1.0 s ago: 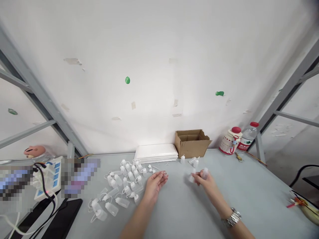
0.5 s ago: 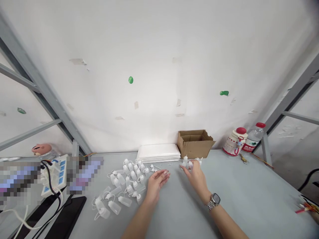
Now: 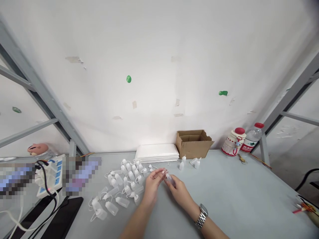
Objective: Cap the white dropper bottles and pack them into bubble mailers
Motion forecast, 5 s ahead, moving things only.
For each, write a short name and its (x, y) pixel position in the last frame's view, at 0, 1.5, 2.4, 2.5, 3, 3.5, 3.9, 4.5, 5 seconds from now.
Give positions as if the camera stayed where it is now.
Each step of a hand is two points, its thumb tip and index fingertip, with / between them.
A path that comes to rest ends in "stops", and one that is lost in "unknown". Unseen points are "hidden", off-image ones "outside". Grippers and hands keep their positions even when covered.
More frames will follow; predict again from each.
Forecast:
thin white cap tether: (163, 171) (163, 171) (161, 169) (161, 169) (162, 169) (162, 168) (163, 165) stops
left hand: (164, 171)/(164, 169) (164, 172)/(168, 172) (164, 173)/(168, 171) (165, 174)/(169, 171) (165, 174)/(170, 172) (165, 174)/(170, 171) (165, 174)/(171, 173) (165, 173)/(171, 170) (166, 172)/(170, 170)
right hand: (166, 179)/(163, 179) (167, 178)/(167, 178) (166, 179)/(165, 178) (167, 180)/(166, 179) (168, 180)/(167, 179) (167, 179)/(167, 181) (169, 178)/(170, 185) (171, 178)/(167, 181) (169, 179)/(169, 183)

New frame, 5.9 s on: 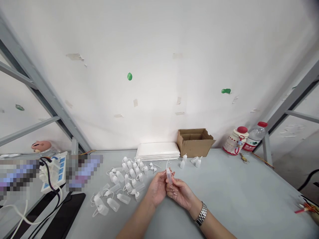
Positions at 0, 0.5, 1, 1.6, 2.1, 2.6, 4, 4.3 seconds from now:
translucent dropper bottle: (169, 176) (171, 173) (171, 175) (171, 176) (175, 171) (173, 171) (171, 174) (170, 175)
thin white cap tether: (167, 163) (162, 171) (161, 171) (161, 169) (169, 161) (167, 162) hidden (168, 166)
white nozzle cap: (152, 168) (152, 168) (152, 168) (152, 168) (152, 168) hidden (164, 169) (164, 169)
left hand: (166, 172)/(170, 170) (167, 174)/(172, 168) (165, 172)/(172, 168) (166, 173)/(173, 170) (164, 173)/(166, 168) (158, 172)/(160, 169) (167, 170)/(165, 168) (166, 170)/(166, 168)
right hand: (171, 178)/(167, 182) (170, 178)/(170, 174) (170, 179)/(170, 174) (171, 179)/(169, 176) (174, 175)/(174, 175) (173, 175)/(173, 176) (172, 177)/(171, 173) (171, 175)/(171, 181)

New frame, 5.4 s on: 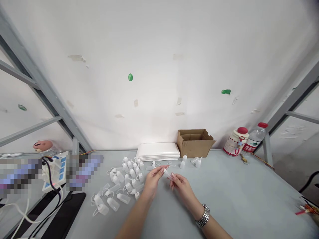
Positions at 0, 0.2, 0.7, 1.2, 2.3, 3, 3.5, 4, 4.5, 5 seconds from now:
thin white cap tether: (170, 166) hidden hidden hidden hidden (170, 164) (168, 166) (166, 168) (163, 170) (161, 168)
left hand: (165, 169)/(167, 167) (159, 164)/(165, 165) (168, 171)/(167, 178) (166, 170)/(165, 167) (164, 170)/(167, 170) (165, 170)/(167, 169) (166, 170)/(168, 169) (165, 167)/(169, 177) (162, 166)/(167, 174) (160, 166)/(159, 166)
right hand: (171, 173)/(170, 183) (172, 175)/(170, 174) (174, 178)/(171, 174) (172, 177)/(172, 174) (171, 172)/(167, 187) (170, 175)/(168, 178) (172, 175)/(170, 182) (174, 173)/(170, 180) (172, 175)/(168, 183) (172, 175)/(167, 184)

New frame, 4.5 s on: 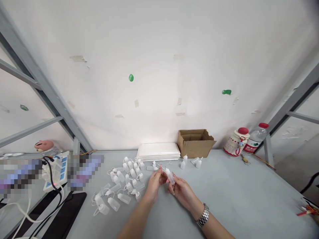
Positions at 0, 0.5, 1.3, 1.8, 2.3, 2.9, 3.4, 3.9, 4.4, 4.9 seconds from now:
translucent dropper bottle: (170, 177) (169, 177) (168, 178) (168, 178) (169, 178) (167, 178) (182, 175) (192, 170) stops
white nozzle cap: (167, 171) (166, 171) (164, 173) (164, 173) (165, 173) (164, 173) (180, 170) (193, 167) stops
left hand: (162, 166)/(167, 175) (160, 166)/(160, 166) (159, 167)/(161, 166) (160, 167)/(161, 166) (162, 168)/(164, 168) (161, 167)/(163, 167) (161, 165)/(167, 168) (164, 170)/(166, 171) (164, 176)/(167, 175) (153, 175)/(155, 167)
right hand: (172, 175)/(168, 183) (172, 175)/(168, 184) (170, 176)/(170, 184) (170, 176)/(170, 185) (170, 176)/(170, 183) (170, 176)/(168, 184) (179, 177)/(180, 176) (191, 172)/(192, 172) (167, 169)/(161, 167) (166, 169)/(165, 171)

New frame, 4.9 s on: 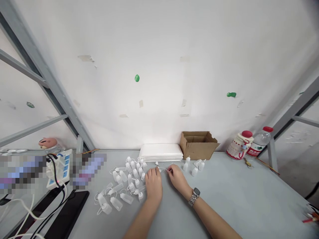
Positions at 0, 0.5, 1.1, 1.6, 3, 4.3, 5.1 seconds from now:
thin white cap tether: (164, 169) (169, 174) (170, 180) (170, 179) (170, 174) stops
translucent dropper bottle: (153, 169) (158, 169) (182, 175) (211, 177) (202, 174) stops
translucent dropper bottle: (197, 163) (197, 163) (197, 163) (197, 163) (197, 163) hidden (205, 168)
left hand: (155, 175)/(157, 168) (157, 173)/(159, 165) (169, 182)/(170, 174) (166, 180)/(169, 182) (169, 176)/(170, 180) (171, 171)/(168, 174) (173, 173)/(168, 175)
right hand: (169, 170)/(167, 172) (173, 173)/(172, 175) (184, 171)/(182, 172) (209, 173)/(211, 175) (199, 158)/(197, 157) (201, 158)/(198, 157) (214, 173)/(209, 171)

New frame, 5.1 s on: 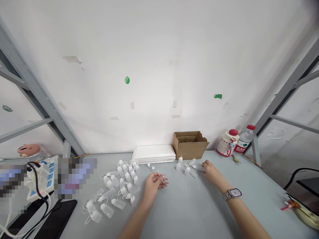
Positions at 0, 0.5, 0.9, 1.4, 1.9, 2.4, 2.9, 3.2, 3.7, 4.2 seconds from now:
thin white cap tether: (161, 175) (161, 175) (160, 175) (162, 177) (159, 175) (155, 172) (157, 172) (160, 171) (160, 169) (161, 168)
translucent dropper bottle: (196, 167) (197, 166) (193, 161) (193, 161) (194, 157) (164, 177) stops
dropper bottle with white cap: (192, 162) (199, 161) (205, 160) stops
left hand: (165, 174)/(161, 176) (166, 174)/(162, 176) (166, 175)/(163, 176) (166, 174)/(165, 175) (162, 171)/(164, 173) (159, 171)/(159, 170) (160, 171)/(161, 169) (162, 174)/(164, 169) (160, 175)/(164, 171) (160, 175)/(164, 171)
right hand: (206, 171)/(201, 169) (203, 168)/(199, 167) (204, 163)/(204, 161) (199, 160)/(198, 159) (197, 159)/(196, 158) (163, 178)/(165, 178) (163, 180)/(164, 181) (163, 180)/(165, 181) (163, 180)/(164, 183) (165, 179)/(163, 185)

